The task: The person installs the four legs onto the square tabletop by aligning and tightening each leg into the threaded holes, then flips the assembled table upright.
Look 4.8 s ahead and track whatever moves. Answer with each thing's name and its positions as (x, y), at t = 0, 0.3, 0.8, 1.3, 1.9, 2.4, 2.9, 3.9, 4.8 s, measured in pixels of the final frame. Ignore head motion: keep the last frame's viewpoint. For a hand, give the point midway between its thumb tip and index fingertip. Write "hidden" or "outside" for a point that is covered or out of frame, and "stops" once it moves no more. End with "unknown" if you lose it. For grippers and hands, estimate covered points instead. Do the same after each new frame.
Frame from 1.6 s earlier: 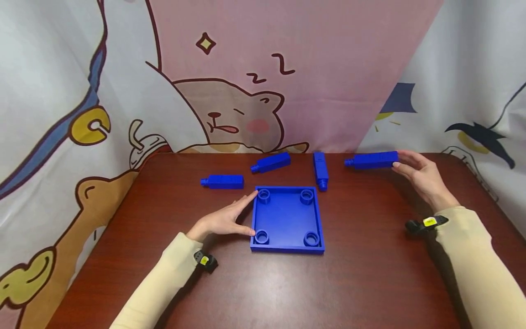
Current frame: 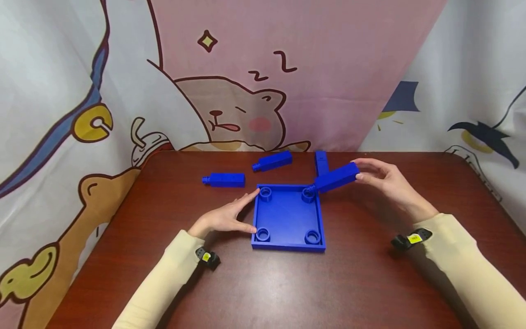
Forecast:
blue table leg: (334, 179) (329, 179) (319, 177) (311, 180) stops
right hand: (362, 170) (355, 168) (337, 160) (323, 166) (322, 157) (315, 166) (318, 168) (321, 167) (321, 171)

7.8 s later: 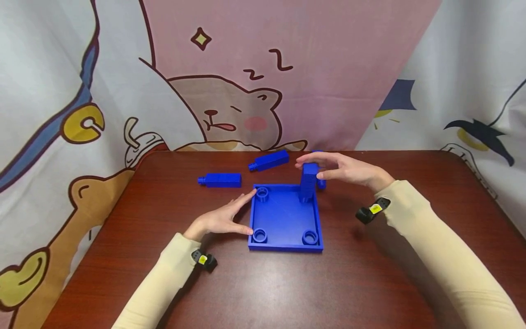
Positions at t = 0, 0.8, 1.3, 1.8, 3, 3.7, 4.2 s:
right hand: (312, 170) (317, 171) (319, 171) (319, 171) (332, 159) (334, 157) (326, 157)

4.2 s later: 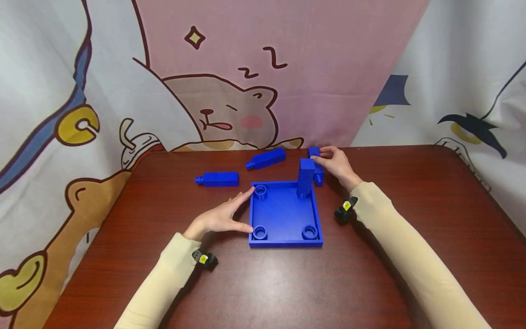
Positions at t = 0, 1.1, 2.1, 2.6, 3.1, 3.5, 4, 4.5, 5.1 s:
blue table leg: (317, 165) (322, 163) (336, 167) (343, 178) (339, 194) (325, 204) (309, 214) (307, 219) (314, 218)
right hand: (322, 154) (325, 156) (341, 159) (349, 171) (345, 189) (332, 200) (317, 209) (318, 216) (325, 214)

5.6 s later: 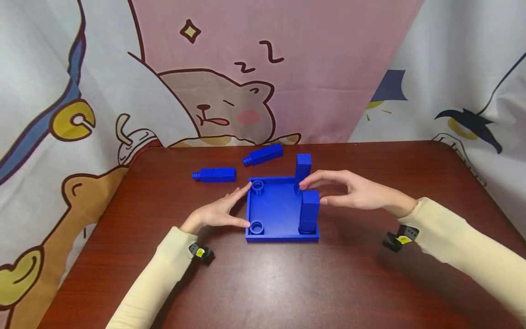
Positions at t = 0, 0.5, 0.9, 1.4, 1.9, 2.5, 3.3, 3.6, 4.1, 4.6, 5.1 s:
right hand: (317, 195) (317, 202) (322, 209) (318, 204) (317, 202) (324, 208) (317, 203) (314, 204) (320, 209) (316, 207) (313, 206)

